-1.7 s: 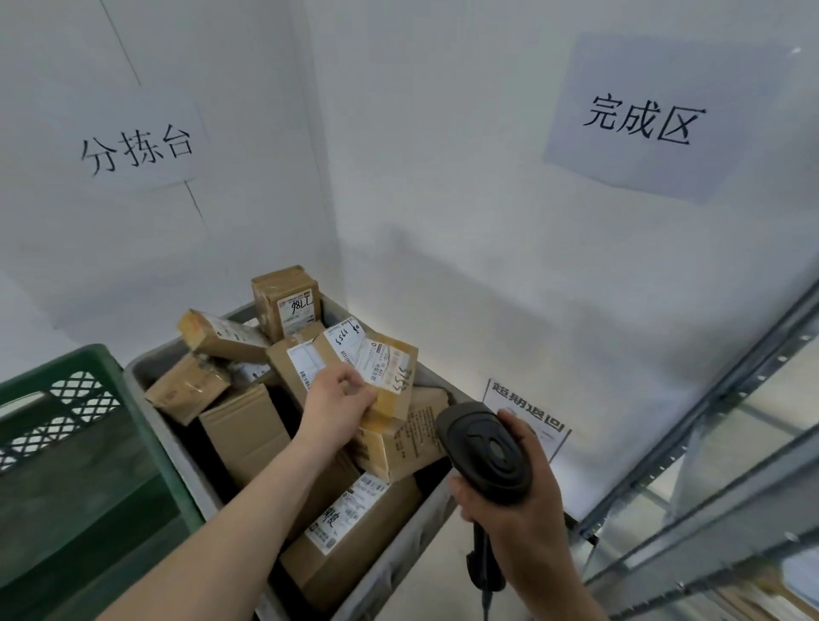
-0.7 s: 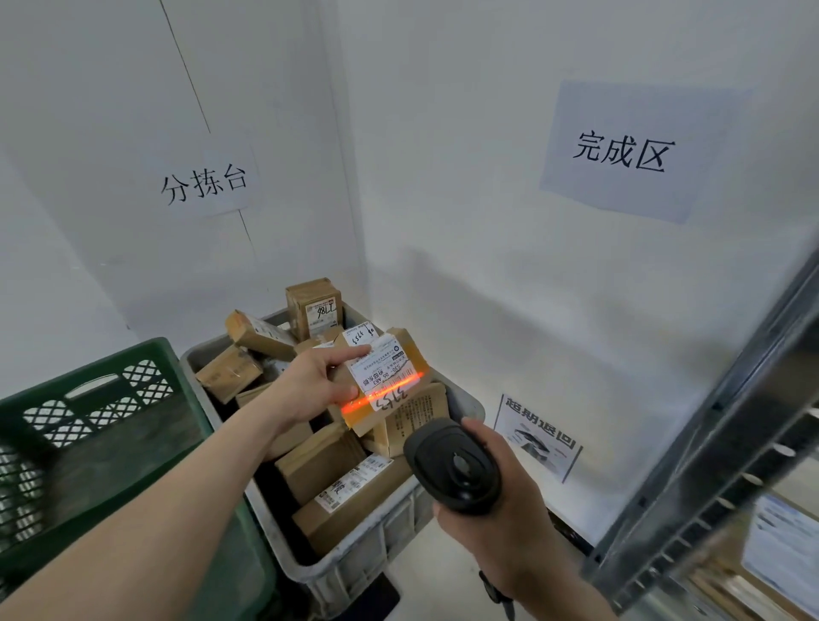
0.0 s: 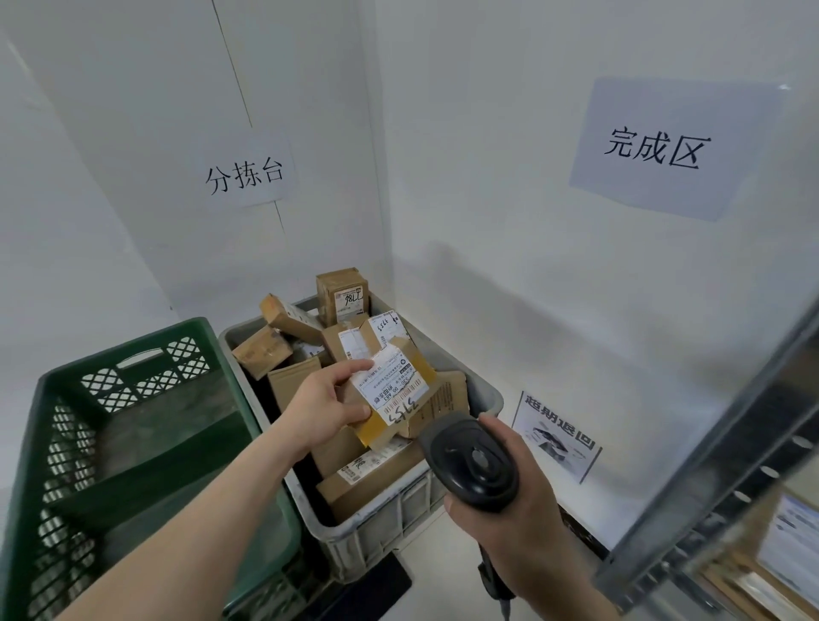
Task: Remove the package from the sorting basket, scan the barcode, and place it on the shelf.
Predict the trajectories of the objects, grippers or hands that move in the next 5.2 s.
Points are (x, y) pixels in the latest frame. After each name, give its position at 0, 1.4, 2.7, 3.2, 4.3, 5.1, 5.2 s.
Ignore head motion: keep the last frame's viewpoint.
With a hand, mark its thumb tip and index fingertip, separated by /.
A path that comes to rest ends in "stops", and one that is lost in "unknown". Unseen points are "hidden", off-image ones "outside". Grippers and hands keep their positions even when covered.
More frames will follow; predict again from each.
black barcode scanner: (471, 466) (367, 470) outside outside outside outside outside
small yellow-taped box: (390, 391) (356, 375) outside outside outside outside outside
left hand: (367, 412)/(373, 364) (327, 394)/(332, 352) outside outside outside outside outside
right hand: (445, 513)/(468, 426) (331, 502)/(383, 425) outside outside outside outside outside

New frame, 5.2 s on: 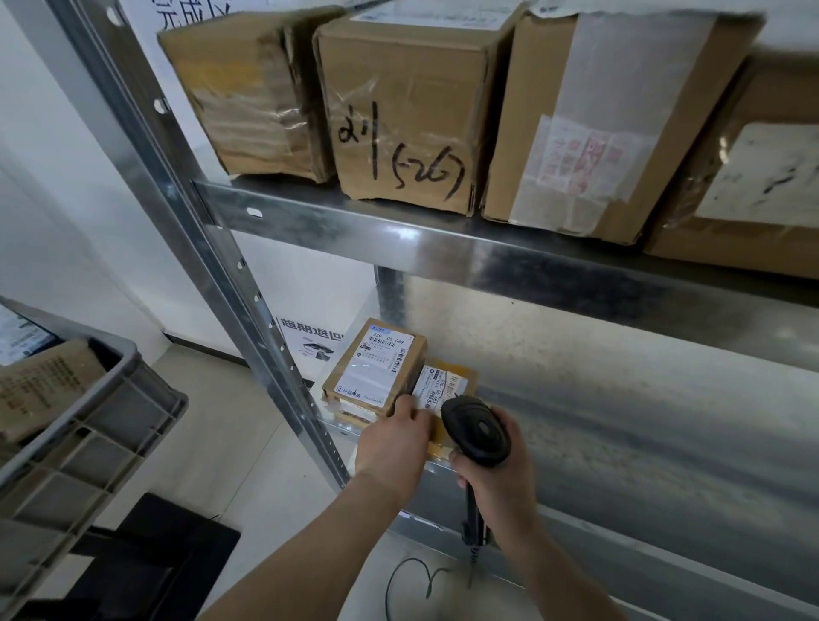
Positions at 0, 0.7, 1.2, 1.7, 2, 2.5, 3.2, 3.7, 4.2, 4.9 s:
black barcode scanner: (476, 437) (458, 505) (327, 523) (85, 518) (67, 434) (40, 393) outside outside outside outside
cardboard box marked 3153: (45, 388) (45, 388) (45, 388) (45, 388) (45, 388) (44, 381) outside outside outside outside
left hand: (405, 445)/(417, 419) (380, 487)/(383, 432) (251, 534)/(244, 472) outside outside (26, 423)/(24, 352) outside outside outside outside
right hand: (449, 460)/(473, 413) (411, 520)/(471, 464) (287, 550)/(321, 476) (28, 586)/(88, 464) (33, 475)/(67, 391) (35, 422)/(21, 356) outside outside outside outside

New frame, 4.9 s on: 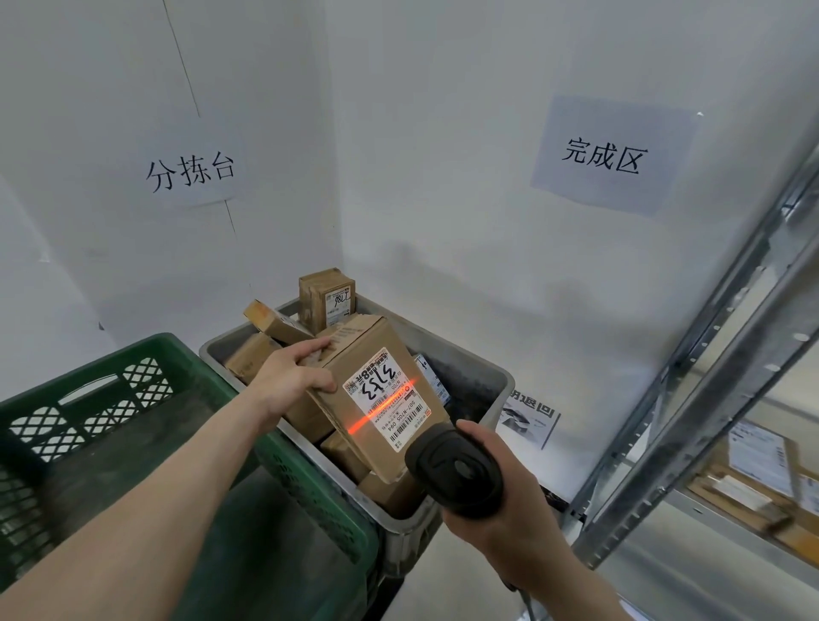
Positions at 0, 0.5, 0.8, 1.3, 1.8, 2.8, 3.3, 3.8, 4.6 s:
black barcode scanner: (454, 472) (462, 472) (525, 463) (715, 542) outside outside outside outside outside
cardboard box marked 3153: (379, 396) (375, 394) (428, 364) (567, 432) outside outside outside outside outside
left hand: (335, 387)/(336, 341) (332, 387)/(332, 341) (370, 380)/(368, 338) (514, 438)/(525, 413) outside/(782, 533) outside outside outside outside
right hand: (438, 507)/(443, 429) (442, 511)/(457, 427) (484, 484)/(529, 420) (648, 544)/(731, 497) outside outside outside outside outside

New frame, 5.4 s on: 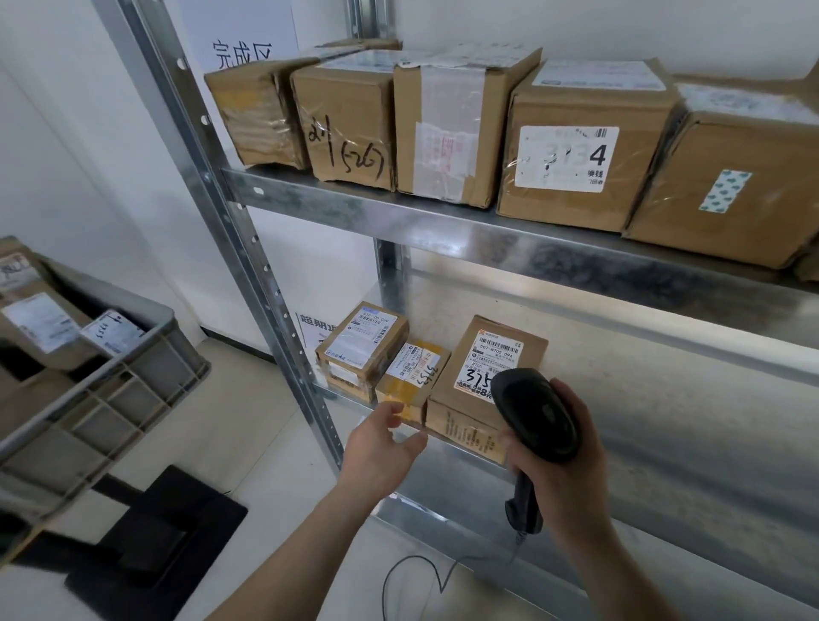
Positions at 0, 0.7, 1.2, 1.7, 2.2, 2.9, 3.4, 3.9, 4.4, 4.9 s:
black barcode scanner: (535, 421) (279, 455) (10, 465) (6, 371) (41, 320) (34, 322) outside outside outside outside
long narrow cardboard box: (29, 419) (29, 419) (29, 419) (29, 419) (45, 408) (16, 341) outside outside outside outside
left hand: (424, 426)/(405, 404) (188, 476)/(165, 415) outside outside (12, 440)/(3, 433) outside outside outside outside outside
right hand: (500, 443)/(537, 387) (254, 499)/(263, 428) outside outside (32, 360)/(26, 297) (21, 355)/(29, 296) outside outside outside outside

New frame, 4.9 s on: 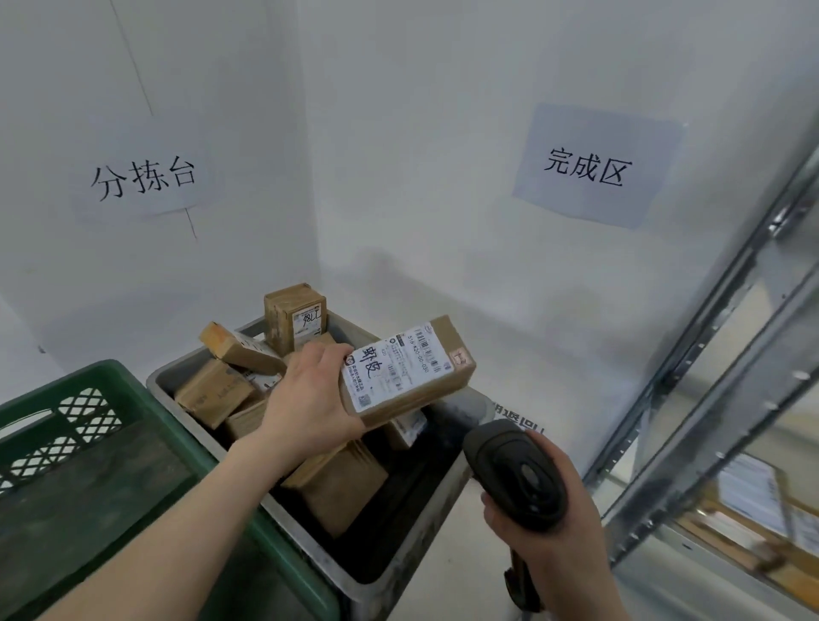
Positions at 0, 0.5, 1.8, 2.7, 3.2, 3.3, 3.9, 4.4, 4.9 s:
black barcode scanner: (517, 481) outside outside outside outside outside outside outside outside
long narrow cardboard box: (402, 371) (655, 520) outside outside outside outside outside stops
left hand: (371, 420)/(353, 348) (661, 605)/(595, 495) outside outside outside outside outside outside outside/(744, 605)
right hand: (477, 518)/(511, 440) outside/(792, 603) outside outside outside outside outside outside outside

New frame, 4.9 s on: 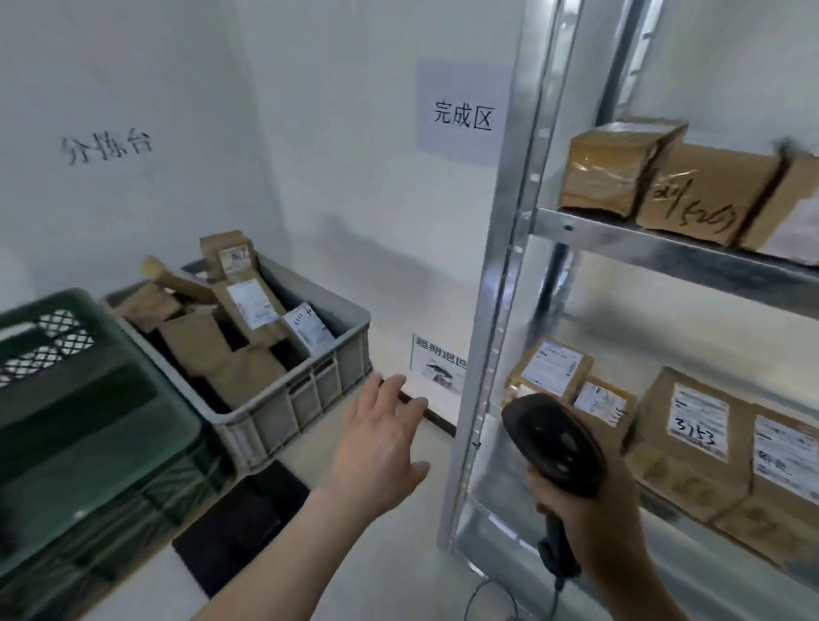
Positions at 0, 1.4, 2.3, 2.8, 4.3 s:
black barcode scanner: (554, 451) (331, 289) (314, 292) (317, 295) (314, 298)
small cardboard box with red-cornered label: (246, 374) (245, 347) (250, 328) (254, 372) (259, 381)
left hand: (432, 454)/(428, 393) (241, 362)/(229, 340) (251, 368)/(250, 336) (257, 393)/(255, 374) (260, 385)/(258, 377)
right hand: (521, 485)/(542, 418) (319, 315)/(323, 274) (303, 315)/(309, 276) (303, 314)/(315, 283) (300, 320)/(311, 283)

